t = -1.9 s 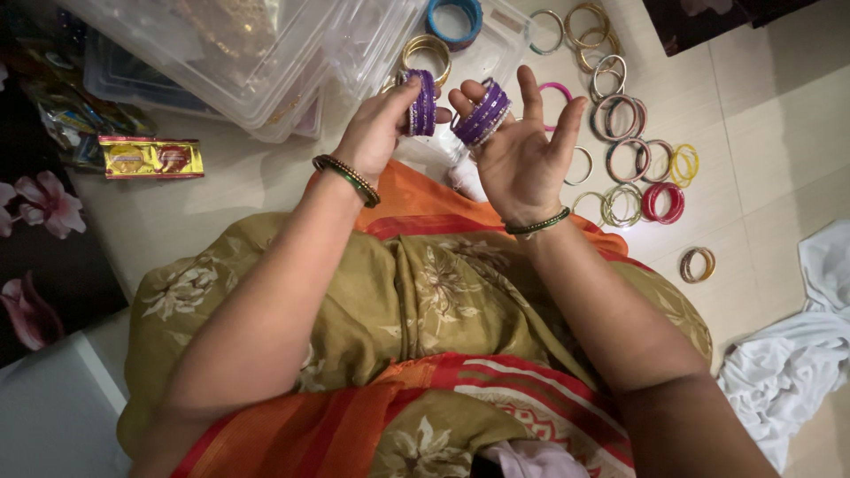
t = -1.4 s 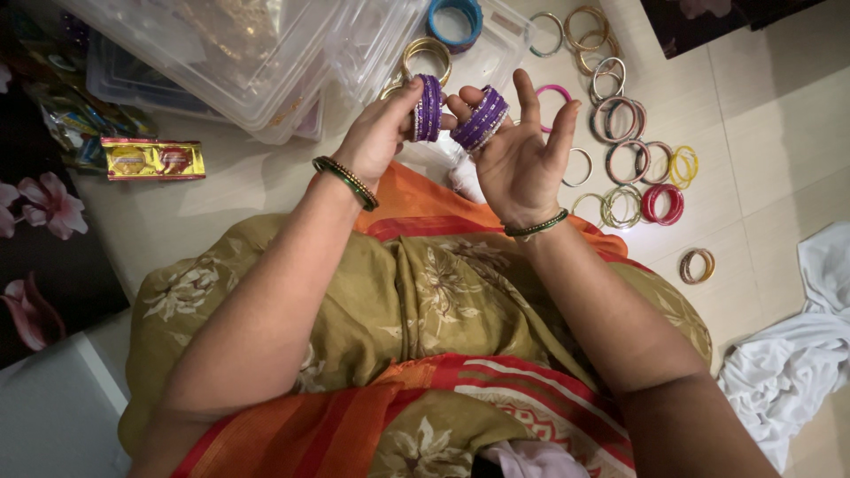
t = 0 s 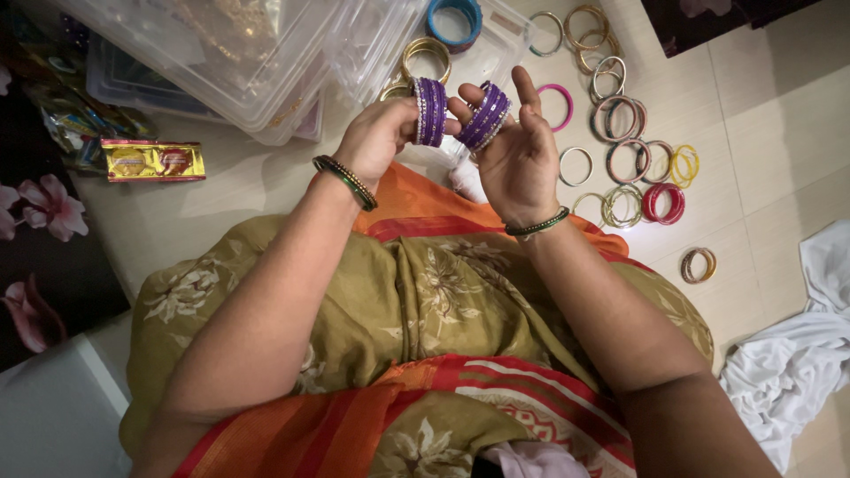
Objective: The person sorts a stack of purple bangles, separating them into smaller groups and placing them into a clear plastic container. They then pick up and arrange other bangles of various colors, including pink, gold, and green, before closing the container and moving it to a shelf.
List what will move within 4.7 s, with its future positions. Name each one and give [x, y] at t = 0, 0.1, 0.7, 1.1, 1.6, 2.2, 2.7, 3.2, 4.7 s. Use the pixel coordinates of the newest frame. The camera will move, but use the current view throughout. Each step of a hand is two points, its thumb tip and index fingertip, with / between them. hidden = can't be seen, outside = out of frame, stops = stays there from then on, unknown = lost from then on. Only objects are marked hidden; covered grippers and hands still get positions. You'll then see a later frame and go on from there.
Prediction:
purple bangle stack: [483, 117] [483, 117] [486, 116] [487, 116] [487, 115] [485, 115] [486, 115] [504, 114] [495, 122]
left hand: [409, 104]/[443, 109] [411, 105]/[443, 111] [417, 112]/[446, 120] [418, 114]/[446, 118] [418, 113]/[444, 120] [417, 115]/[442, 121] [419, 113]/[443, 118] [418, 117]/[443, 116] [427, 126]/[440, 125]
right hand: [530, 108]/[515, 67] [529, 108]/[514, 67] [524, 113]/[517, 68] [524, 113]/[517, 68] [517, 113]/[516, 66] [506, 123]/[521, 67] [507, 123]/[522, 67] [530, 103]/[534, 56] [505, 134]/[522, 57]

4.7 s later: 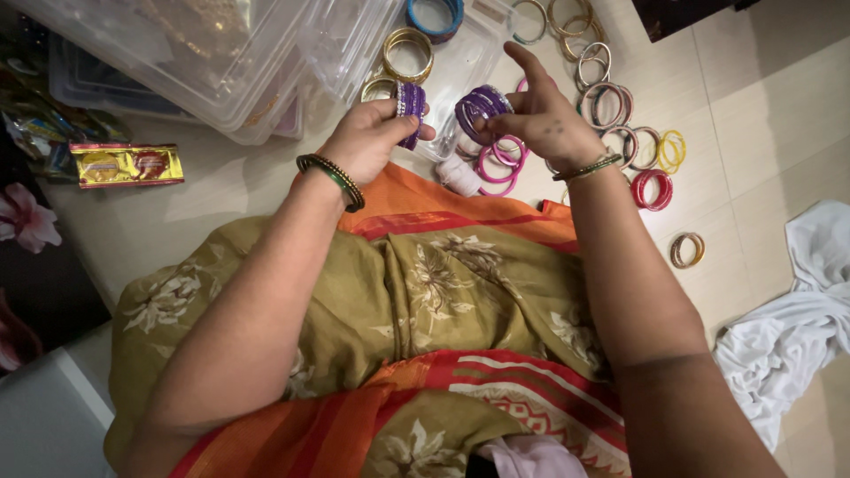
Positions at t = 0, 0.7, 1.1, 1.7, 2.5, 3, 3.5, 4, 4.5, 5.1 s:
purple bangle stack: [483, 114] [435, 132] [437, 131] [484, 43] [466, 54] [470, 44] [479, 37] stops
purple bangle stack: [410, 113] [400, 109] [404, 109] [398, 110] [390, 108] [395, 113] [388, 106] [403, 113] [396, 104] [416, 161]
left hand: [415, 120]/[428, 119] [427, 128]/[417, 101] [430, 122]/[424, 110] [418, 112]/[422, 115] [410, 107]/[416, 111] [403, 96]/[419, 107] [392, 90]/[415, 106] [393, 89]/[417, 107] [420, 112]/[425, 115] [420, 148]/[429, 147]
right hand: [495, 126]/[509, 47] [454, 150]/[456, 69] [441, 149]/[466, 70] [481, 76]/outside [470, 71]/outside [477, 63]/outside [398, 125]/[401, 119] [399, 135]/[398, 130] [431, 138]/[430, 116] [450, 164]/[415, 95]

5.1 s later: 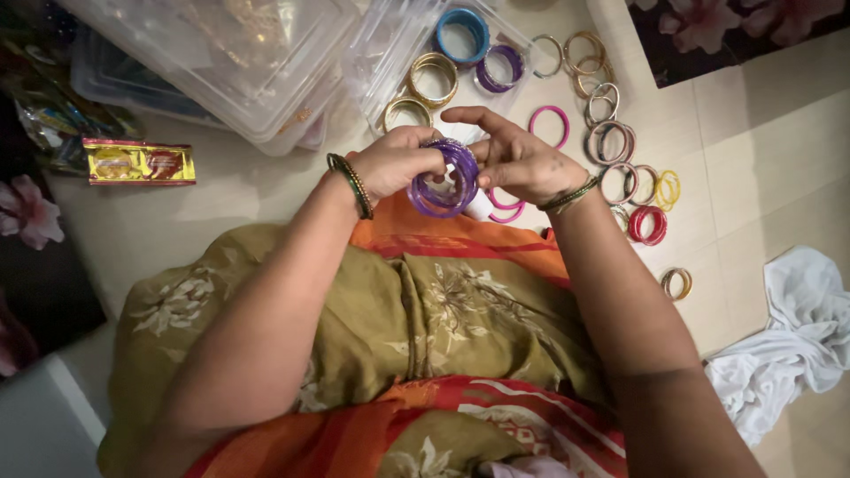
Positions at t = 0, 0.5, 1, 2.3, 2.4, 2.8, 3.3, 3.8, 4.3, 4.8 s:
purple bangle stack: [442, 177] [435, 150] [478, 112] [475, 92] stops
pink bangles: [505, 204] [505, 204] [505, 204] [521, 169] [523, 171] [537, 159] [529, 175] [574, 91] [538, 108] [444, 138]
single pink bangle: [549, 127] [549, 127] [549, 127] [549, 127] [549, 127] [549, 127] [549, 127] [578, 88] [543, 108] hidden
left hand: [443, 163]/[451, 163] [436, 138]/[427, 109] [440, 137]/[418, 104] [449, 158]/[433, 131] [448, 159]/[436, 134] [450, 159]/[442, 135] [451, 159]/[442, 135] [447, 157]/[443, 137] [454, 145]/[461, 138] [451, 132]/[464, 137]
right hand: [480, 183]/[446, 113] [449, 165]/[445, 101] [473, 129]/[489, 65] [512, 171]/[521, 155] [511, 171]/[520, 160] [527, 148]/[541, 143] [527, 156]/[538, 140] [557, 121]/[563, 110] [525, 119]/[523, 112] [457, 167]/[461, 151]

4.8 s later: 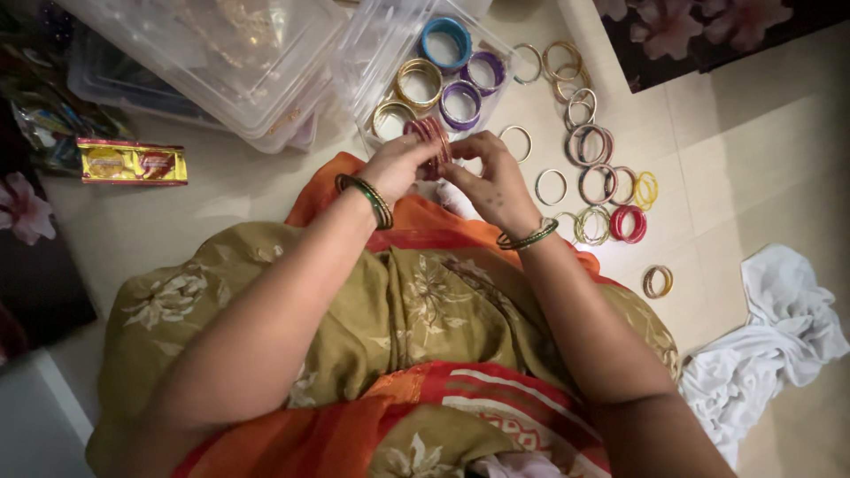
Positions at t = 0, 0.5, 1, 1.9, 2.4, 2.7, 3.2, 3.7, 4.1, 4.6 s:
pink bangles: [429, 143] [433, 140] [437, 146] [439, 148] [449, 142] stops
silver and maroon bangles: [476, 156] [476, 156] [476, 156] [476, 156] [476, 156] [476, 156] [482, 159] [492, 159] [458, 136] [451, 146]
green and silver bangles: [551, 187] [551, 187] [551, 187] [551, 187] [538, 179] [532, 176] hidden hidden hidden hidden
left hand: [437, 138]/[450, 144] [442, 150]/[451, 146] [412, 117]/[404, 114] [413, 131]/[403, 117] [422, 142]/[418, 129] [424, 147]/[421, 134] [425, 156]/[419, 140] [424, 160]/[410, 139] [415, 141]/[401, 125] [409, 132]/[395, 114]
right hand: [443, 172]/[447, 157] [436, 171]/[438, 164] [443, 170]/[446, 163] [450, 165]/[446, 162] [537, 167]/[551, 162] [519, 176]/[534, 171] [472, 189]/[479, 167] [500, 177]/[504, 167] [463, 168]/[465, 160] [460, 181]/[453, 175]

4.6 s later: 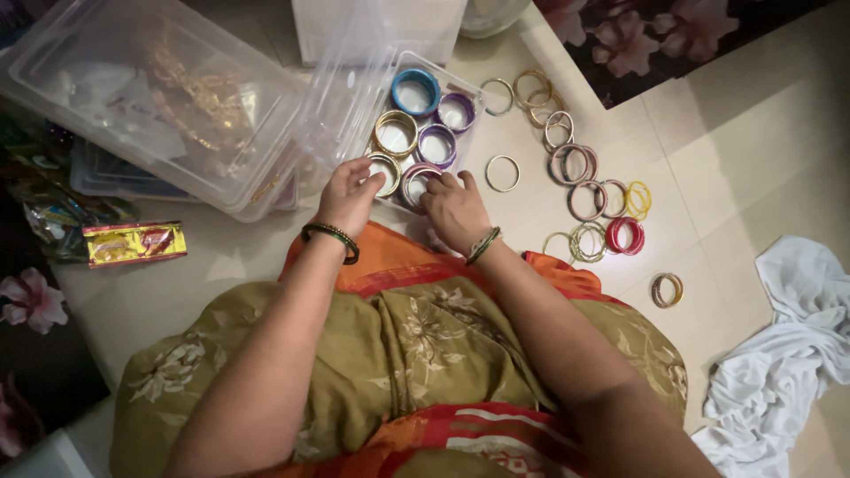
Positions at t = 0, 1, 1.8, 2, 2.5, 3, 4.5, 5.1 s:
green and silver bangles: hidden [498, 162] [476, 178] [477, 173] [469, 168] [488, 176] [383, 149] [451, 155]
copper-pink bangles: [572, 165] [572, 165] [572, 165] [572, 165] [572, 165] [572, 165] [396, 144] [381, 157]
left hand: [381, 177]/[368, 162] [414, 195]/[405, 177] [476, 195]/[485, 181] [475, 191]/[485, 176] [473, 188]/[479, 173] [488, 200]/[493, 184] [387, 154]/[391, 139] [453, 173]/[457, 157]
right hand: [434, 217]/[428, 211] [489, 180]/[491, 176] [536, 147]/[542, 138] [540, 126]/[546, 121] [492, 128]/[497, 126] [531, 159]/[537, 159] [395, 184]/[395, 168] [502, 162]/[501, 147]

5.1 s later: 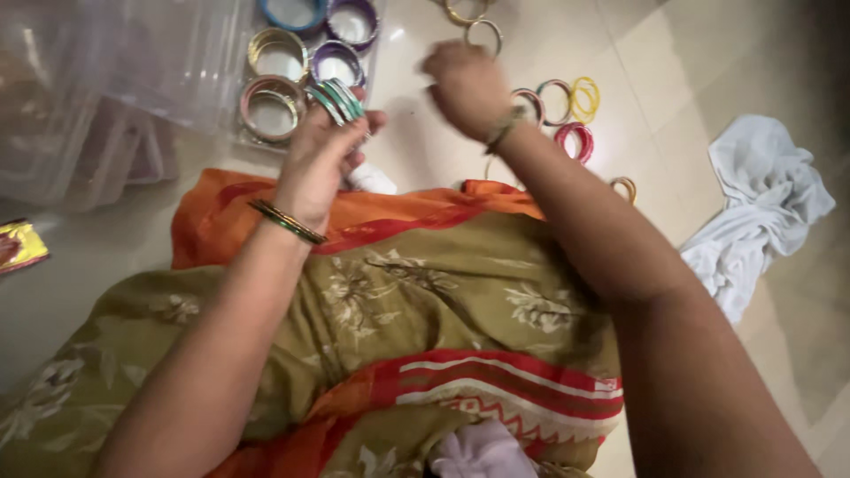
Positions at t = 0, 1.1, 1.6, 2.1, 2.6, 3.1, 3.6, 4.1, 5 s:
green and silver bangles: [336, 102] [367, 130] [288, 147] [275, 121] [269, 108] [382, 166] [400, 162] [402, 153] [390, 143]
dark metallic bangles: [542, 105] [396, 132] [340, 75] outside outside stops
thin olive-gold bangles: [534, 161] [534, 161] [534, 161] [534, 161] [534, 161] [543, 157] [522, 105] [605, 90] [592, 98]
left hand: [359, 120]/[364, 97] [386, 137]/[390, 131] [306, 151]/[313, 137] [301, 130]/[304, 117] [297, 113]/[297, 98] [401, 184]/[401, 166] [416, 182]/[417, 164] [417, 171]/[417, 156] [410, 160]/[409, 142]
right hand: [432, 92]/[429, 73] [413, 143]/[408, 91] [371, 102]/[361, 64] [308, 30]/[293, 21] [331, 79]/[325, 66] [514, 182]/[534, 172] [504, 126]/[516, 124] [594, 102]/[606, 81] [474, 38]/[473, 25]

